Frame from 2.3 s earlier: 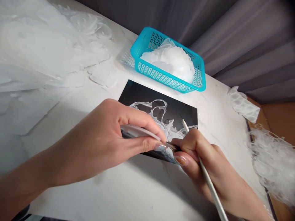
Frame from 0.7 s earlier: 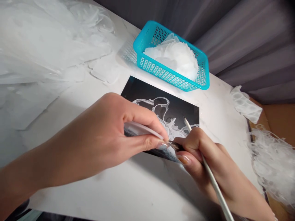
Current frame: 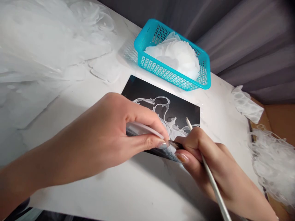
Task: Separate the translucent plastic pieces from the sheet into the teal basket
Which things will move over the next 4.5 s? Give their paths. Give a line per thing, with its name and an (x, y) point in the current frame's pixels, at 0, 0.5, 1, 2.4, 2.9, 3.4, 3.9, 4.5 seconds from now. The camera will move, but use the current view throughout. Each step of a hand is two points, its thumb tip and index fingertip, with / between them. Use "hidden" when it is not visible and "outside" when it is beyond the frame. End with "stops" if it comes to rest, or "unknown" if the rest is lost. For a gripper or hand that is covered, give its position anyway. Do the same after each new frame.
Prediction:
white craft knife: (209, 173) (220, 170) (213, 172) hidden (222, 138) (226, 147) (244, 187) (237, 183)
pink thread snips: (179, 146) (189, 141) (182, 147) hidden (224, 133) (218, 136) (197, 147) (196, 149)
translucent plastic piece: (144, 130) (143, 127) (144, 128) (148, 128) (141, 122) (146, 118) (151, 132) (149, 130)
left hand: (164, 136)/(159, 144) (168, 136)/(161, 145) (168, 137)/(163, 145) (168, 130)/(172, 132) (160, 108)/(164, 104) (167, 117)/(166, 101) (183, 139)/(193, 121) (175, 137)/(188, 123)
right hand: (171, 152)/(195, 161) (177, 146)/(203, 158) (170, 150)/(196, 160) unknown

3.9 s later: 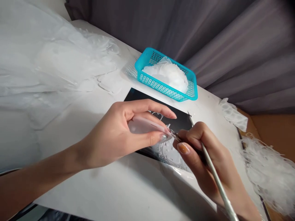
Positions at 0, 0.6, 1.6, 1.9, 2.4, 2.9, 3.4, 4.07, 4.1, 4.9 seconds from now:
white craft knife: (210, 165) (206, 163) (201, 160) (201, 160) (213, 154) (210, 139) (204, 137) (207, 136) (210, 136) (205, 152)
pink thread snips: (181, 141) (180, 142) (175, 139) (175, 139) (196, 125) (208, 135) hidden hidden hidden (214, 145)
translucent plastic piece: (147, 127) (143, 128) (142, 127) (142, 127) (145, 133) (145, 123) (138, 107) (141, 86) (141, 85) (144, 61)
translucent plastic piece: (188, 157) (188, 157) (188, 157) (188, 157) (188, 157) (188, 157) (188, 157) (188, 157) (188, 157) (195, 157)
left hand: (168, 131)/(174, 119) (164, 132)/(172, 121) (163, 130)/(172, 122) (159, 130)/(171, 122) (158, 122)/(164, 113) (151, 111)/(154, 106) (143, 100)/(143, 93) (168, 46)/(162, 41) (166, 51)/(162, 43) (139, 112)/(132, 114)
right hand: (177, 143)/(199, 156) (173, 148)/(198, 159) (171, 147)/(193, 156) (171, 146)/(192, 157) (194, 128)/(204, 138) (209, 137)/(210, 138) (206, 137)/(205, 136) (210, 132)/(208, 133) (211, 132)/(209, 133) (203, 146)/(205, 148)

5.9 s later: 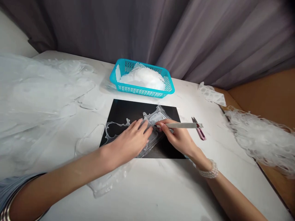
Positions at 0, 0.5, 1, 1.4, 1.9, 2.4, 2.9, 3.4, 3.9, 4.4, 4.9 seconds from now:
white craft knife: (180, 125) (178, 127) (183, 140) (167, 150) (176, 135) (244, 124) (212, 146) (180, 145) (209, 158) (211, 162) (220, 174)
translucent molded plastic sheet: (134, 147) (133, 148) (133, 148) (133, 148) (133, 148) (138, 139) (130, 141) (127, 142) (131, 154) stops
translucent plastic piece: (158, 118) (158, 119) (158, 119) (158, 119) (160, 117) (196, 116) (152, 144) (157, 138) (150, 136) (154, 138) (157, 140)
left hand: (147, 138)/(152, 129) (148, 138)/(152, 127) (147, 138)/(154, 128) (147, 140)/(152, 130) (145, 140)/(153, 128) (150, 135)/(157, 130) (166, 139)/(170, 139) (159, 139)/(160, 146) (160, 132)/(161, 121) (157, 131)/(160, 126) (154, 131)/(159, 129)
right hand: (161, 124)/(157, 127) (159, 125)/(155, 126) (161, 131)/(157, 132) (157, 134)/(150, 128) (165, 124)/(157, 118) (223, 114)/(216, 109) (185, 128)/(194, 137) (170, 128)/(181, 137) (173, 128)/(191, 139) (168, 134)/(192, 146) (172, 138)/(199, 155)

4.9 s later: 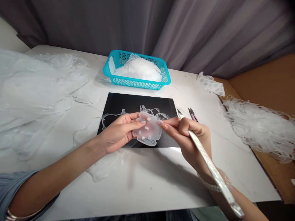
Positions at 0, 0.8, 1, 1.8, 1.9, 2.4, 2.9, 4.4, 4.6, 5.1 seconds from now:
white craft knife: (206, 157) (213, 160) (211, 145) (211, 156) (212, 156) (211, 159) (212, 154) (176, 86) (174, 115) (189, 107)
translucent molded plastic sheet: (124, 142) (124, 142) (124, 142) (124, 142) (124, 142) (124, 142) (124, 142) (122, 139) (123, 139) (129, 133)
translucent plastic piece: (147, 128) (152, 131) (156, 119) (157, 121) (157, 126) (156, 123) (155, 118) hidden hidden hidden
translucent plastic piece: hidden hidden hidden hidden hidden hidden hidden (144, 125) (145, 125) (150, 115)
translucent plastic piece: hidden hidden hidden hidden hidden hidden hidden (128, 137) (128, 136) (136, 128)
left hand: (147, 121)/(152, 119) (148, 123)/(153, 116) (143, 117)/(154, 111) (139, 110)/(148, 110) (138, 110)/(147, 112) (142, 123)/(144, 105) (143, 119)/(142, 96) (122, 111)/(124, 108) (124, 114)/(125, 117) (130, 106)/(132, 103)
right hand: (164, 127)/(189, 142) (169, 126)/(194, 145) (173, 118)/(192, 130) (172, 123)/(193, 135) (173, 124)/(195, 137) (178, 127)/(198, 142) (180, 125)/(195, 137) (169, 82)/(176, 85) (164, 110)/(175, 112) (184, 101)/(189, 103)

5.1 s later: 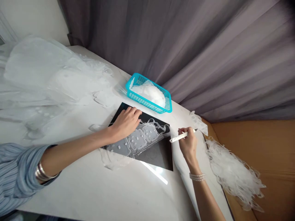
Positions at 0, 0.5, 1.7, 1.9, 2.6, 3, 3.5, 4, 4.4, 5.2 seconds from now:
white craft knife: (183, 136) (170, 141) (154, 157) (151, 150) (201, 144) (181, 138) (179, 139) (188, 141) stops
translucent molded plastic sheet: (131, 142) (130, 141) (134, 136) (134, 136) (130, 138) (124, 144) stops
translucent plastic piece: (150, 132) (149, 129) (149, 129) (149, 129) (174, 138) (154, 136) (152, 137) (149, 134) stops
left hand: (138, 119)/(140, 117) (138, 145)/(145, 138) (137, 148)/(143, 137) (136, 148)/(144, 138) (140, 140)/(144, 143) (145, 136)/(151, 139) (145, 135)/(146, 143) (143, 130)/(148, 126) (143, 131)/(143, 116) (141, 131)/(143, 116)
right hand: (179, 130)/(183, 133) (155, 133)/(148, 130) (146, 141)/(141, 133) (150, 136)/(145, 130) (191, 135)/(189, 133) (174, 130)/(170, 127) (173, 133)/(169, 130) (180, 137)/(170, 144) stops

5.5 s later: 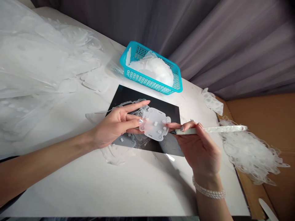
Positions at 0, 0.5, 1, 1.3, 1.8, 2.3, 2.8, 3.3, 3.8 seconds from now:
white craft knife: (208, 130) (249, 50) (198, 122) (189, 127) (197, 140) (162, 143) (160, 175) (144, 167) (226, 141)
translucent molded plastic sheet: (127, 136) (129, 133) (130, 133) (129, 133) (132, 132) (125, 127) stops
translucent plastic piece: (155, 123) (172, 55) hidden hidden hidden hidden hidden hidden hidden
translucent plastic piece: hidden hidden (140, 134) (141, 130) (142, 128) (136, 126) (136, 126) (136, 126) (193, 127)
left hand: (145, 120)/(147, 100) (135, 113)/(142, 104) (134, 127)/(139, 122) (143, 108)/(142, 113) (169, 95)/(182, 93) (120, 144)/(131, 138) (117, 143)/(129, 137) (115, 145)/(130, 136) (116, 146)/(133, 137)
right hand: (196, 122)/(184, 131) (219, 43)/(200, 54) (183, 115)/(164, 115) (176, 116)/(159, 109) (174, 131)/(162, 127) (139, 137)/(133, 134) (140, 148)/(130, 142) (136, 142)/(127, 133) (207, 128)/(209, 127)

